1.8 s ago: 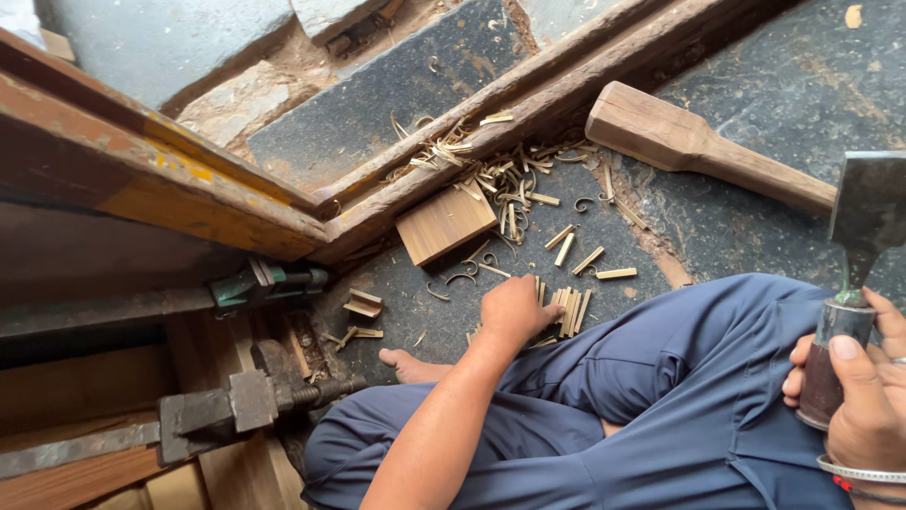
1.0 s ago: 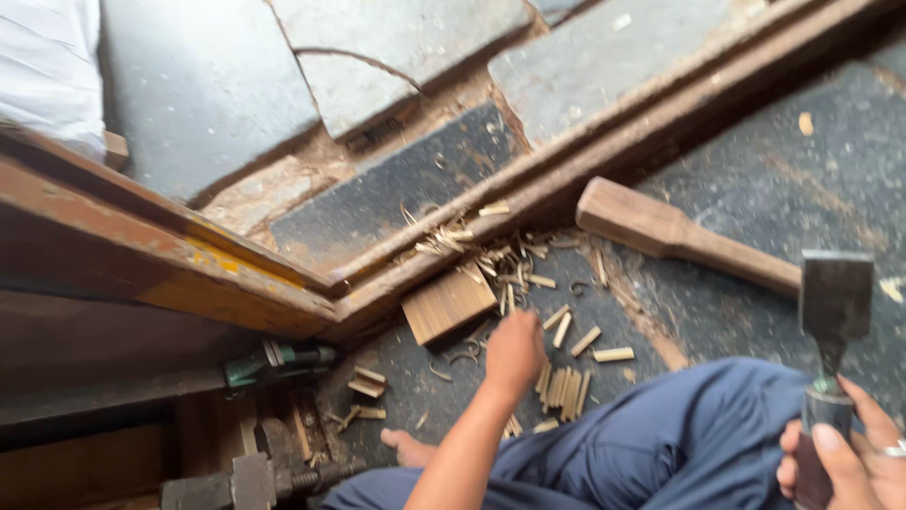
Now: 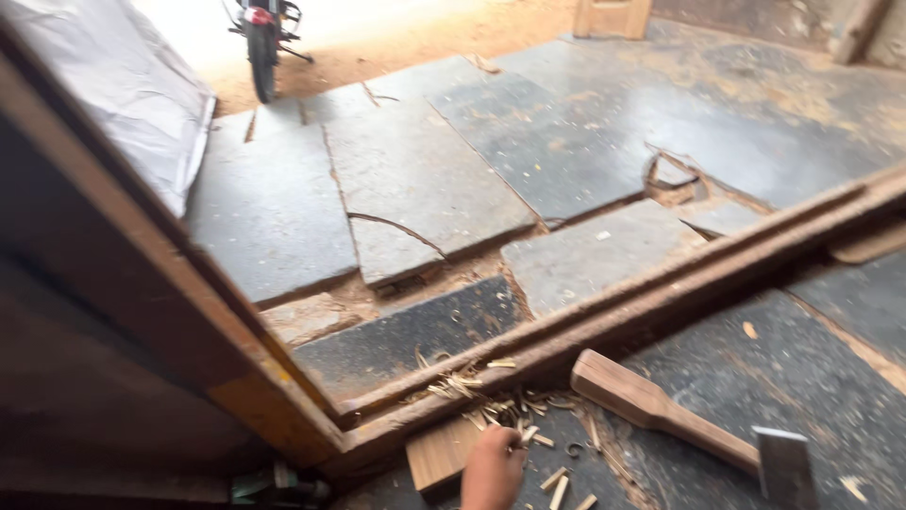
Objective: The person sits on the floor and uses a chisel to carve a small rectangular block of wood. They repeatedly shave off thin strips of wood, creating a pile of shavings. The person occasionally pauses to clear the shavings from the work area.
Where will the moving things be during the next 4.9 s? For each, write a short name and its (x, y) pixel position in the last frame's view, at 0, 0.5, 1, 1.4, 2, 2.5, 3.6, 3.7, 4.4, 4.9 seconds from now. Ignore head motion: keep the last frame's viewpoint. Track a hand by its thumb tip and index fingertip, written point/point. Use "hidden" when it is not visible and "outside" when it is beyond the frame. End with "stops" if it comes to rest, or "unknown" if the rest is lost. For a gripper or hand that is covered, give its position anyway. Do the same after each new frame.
wide chisel with dark handle: hidden hidden (722, 490) (485, 505) outside outside outside (481, 508) (499, 508) outside
left hand: (521, 454)/(516, 446) (459, 442)/(448, 449) (445, 419)/(441, 437) (477, 475)/outside (482, 495)/outside (484, 496)/outside (486, 491)/outside (485, 485)/outside (502, 485)/(501, 501) (498, 496)/outside

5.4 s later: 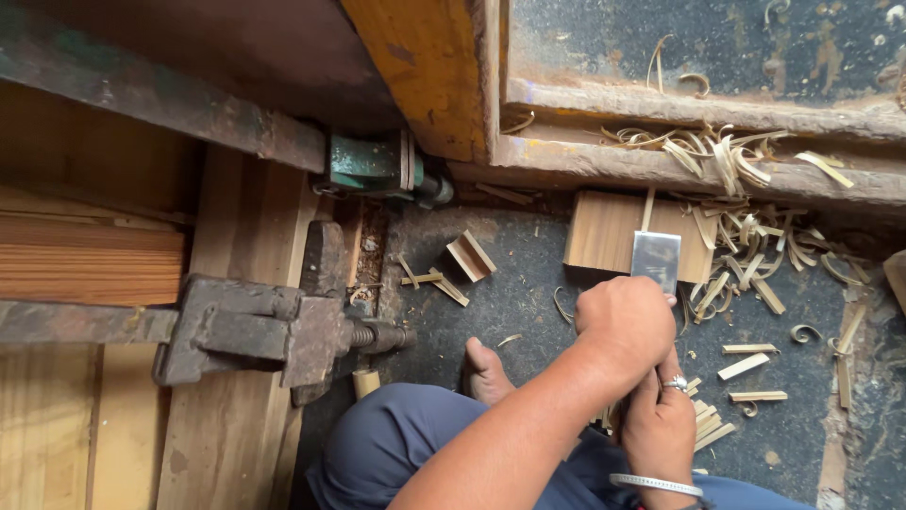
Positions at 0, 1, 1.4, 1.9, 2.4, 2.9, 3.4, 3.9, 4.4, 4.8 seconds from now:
wide chisel with dark handle: (644, 323) (764, 302) (748, 301) (689, 324) (630, 331) (640, 282) (746, 324) (669, 319) (621, 326) (632, 296)
thin wooden stick: (647, 210) (647, 210) (660, 207) (670, 200) (676, 200) (676, 200) (659, 203) (656, 213) (652, 207) (652, 207)
left hand: (671, 299)/(647, 315) (648, 217)/(621, 211) (665, 226)/(635, 233) (657, 220)/(615, 245) (648, 310)/(612, 326) (655, 261)/(627, 274) (655, 222)/(627, 217) (633, 222)/(616, 228) (647, 303)/(609, 317) (655, 271)/(623, 289)
right hand: (645, 365)/(650, 330) (774, 323)/(762, 290) (753, 338)/(754, 303) (692, 352)/(699, 323) (625, 372)/(631, 336) (645, 310)/(659, 274) (742, 350)/(750, 316) (673, 346)/(677, 316) (613, 361)/(624, 326) (627, 330)/(632, 298)

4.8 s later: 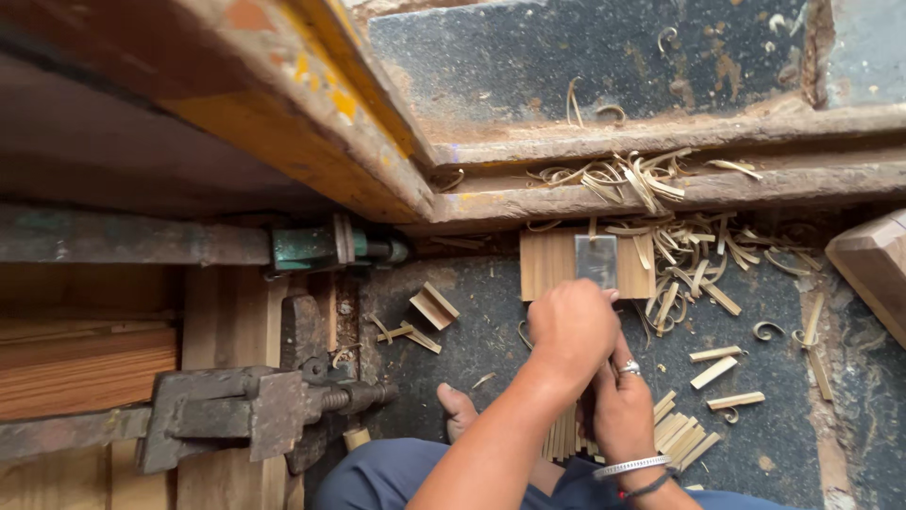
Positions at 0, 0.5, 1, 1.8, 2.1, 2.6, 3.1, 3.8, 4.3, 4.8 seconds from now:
wide chisel with dark handle: (599, 317) (690, 328) (649, 342) (594, 353) (596, 346) (613, 301) (835, 393) outside outside outside
thin wooden stick: (592, 228) (593, 235) (596, 234) (596, 241) (596, 241) (603, 233) (609, 224) (710, 331) (642, 361) (651, 373)
left hand: (614, 290)/(591, 310) (598, 246)/(575, 254) (608, 242)/(582, 261) (615, 327)/(580, 334) (616, 321)/(584, 332) (632, 275)/(599, 287) (623, 232)/(595, 230) (680, 336)/(682, 322) (630, 370)/(614, 359) (645, 376)/(623, 362)
right hand: (597, 352)/(600, 319) (698, 357)/(695, 320) (643, 376)/(660, 341) (582, 405)/(604, 356) (581, 394)/(606, 353) (602, 345)/(626, 304) (838, 446)/(864, 402) outside outside outside

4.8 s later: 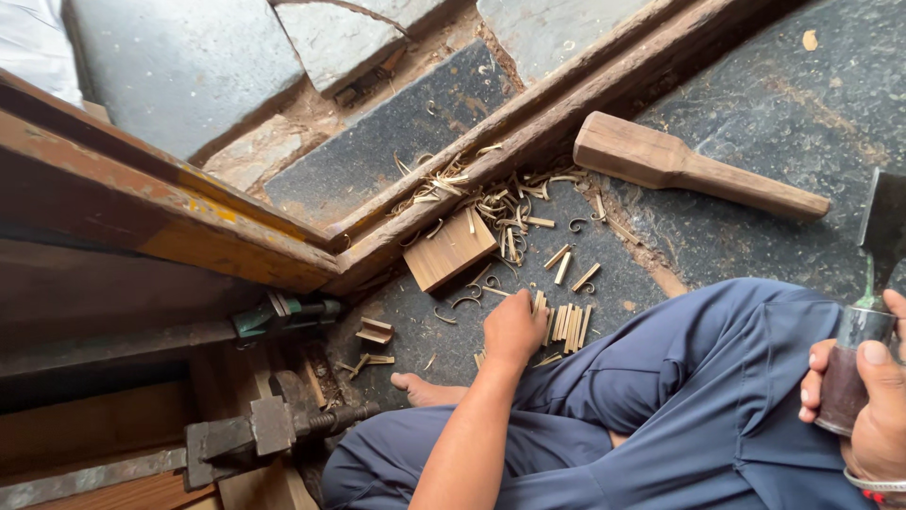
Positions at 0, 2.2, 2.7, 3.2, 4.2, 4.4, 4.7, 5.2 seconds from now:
wide chisel with dark handle: (871, 292) hidden hidden (523, 267) (489, 278) (487, 272) (505, 266) (509, 294)
left hand: (545, 309)/(528, 309) (448, 253)/(442, 254) (450, 236)/(447, 238) (480, 269)/(493, 279) (485, 261)/(484, 285) (482, 249)/(479, 272) (494, 246)/(499, 268) (504, 275)/(502, 296)

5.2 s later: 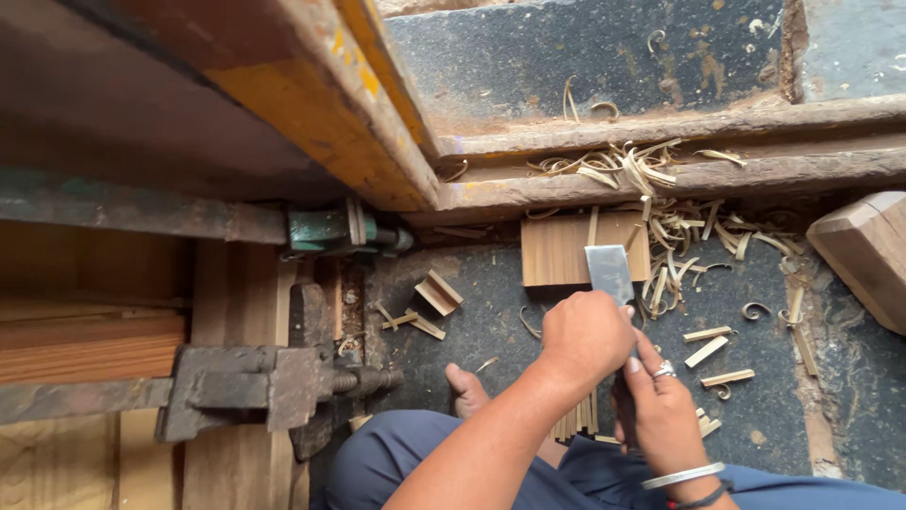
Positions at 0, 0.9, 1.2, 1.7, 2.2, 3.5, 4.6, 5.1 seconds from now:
wide chisel with dark handle: (621, 333) (612, 342) (617, 333) (611, 287) (675, 335) (632, 338) (606, 305) (652, 290)
left hand: (632, 311)/(608, 328) (627, 325)/(600, 345) (632, 318)/(608, 338) (625, 269)/(602, 286) (613, 240)/(594, 245) (593, 264)/(571, 270) (614, 289)/(601, 304) (606, 250)/(579, 246)
right hand: (630, 359)/(621, 330) (614, 377)/(616, 351) (619, 375)/(623, 349) (613, 318)/(613, 291) (679, 360)/(684, 328) (631, 374)/(641, 338) (612, 345)/(611, 318) (658, 312)/(658, 279)

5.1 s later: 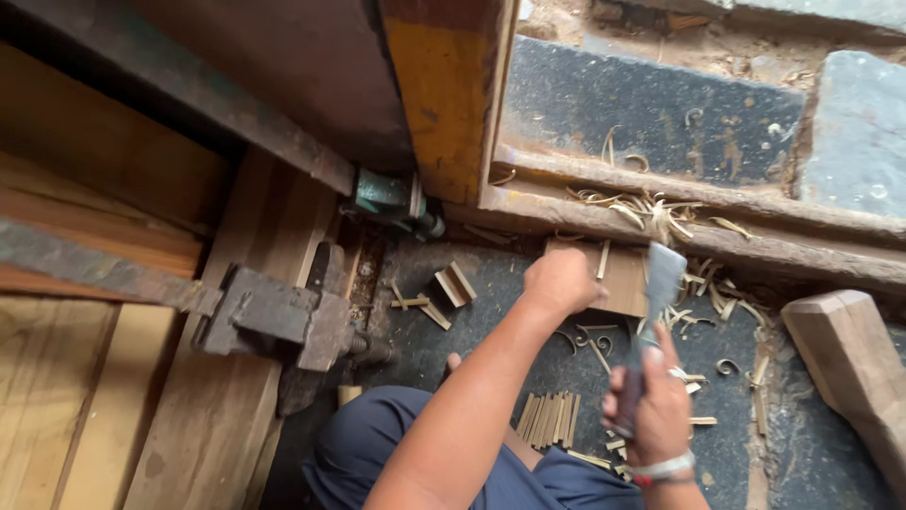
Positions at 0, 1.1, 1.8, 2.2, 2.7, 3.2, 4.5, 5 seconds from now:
wide chisel with dark handle: (647, 331) (593, 361) (595, 314) (666, 354) (629, 369) (626, 369) (605, 322) (695, 369)
left hand: (609, 288)/(584, 279) (607, 344)/(579, 354) (612, 294)/(589, 300) (594, 265)/(572, 266) (609, 268)/(581, 278) (604, 256)/(576, 275) (617, 311)/(593, 313) (611, 272)/(589, 267)
right hand: (650, 351)/(651, 324) (594, 390)/(593, 362) (595, 333)/(599, 310) (671, 373)/(671, 347) (631, 390)/(636, 365) (627, 392)/(634, 366) (603, 344)/(605, 318) (697, 384)/(702, 363)

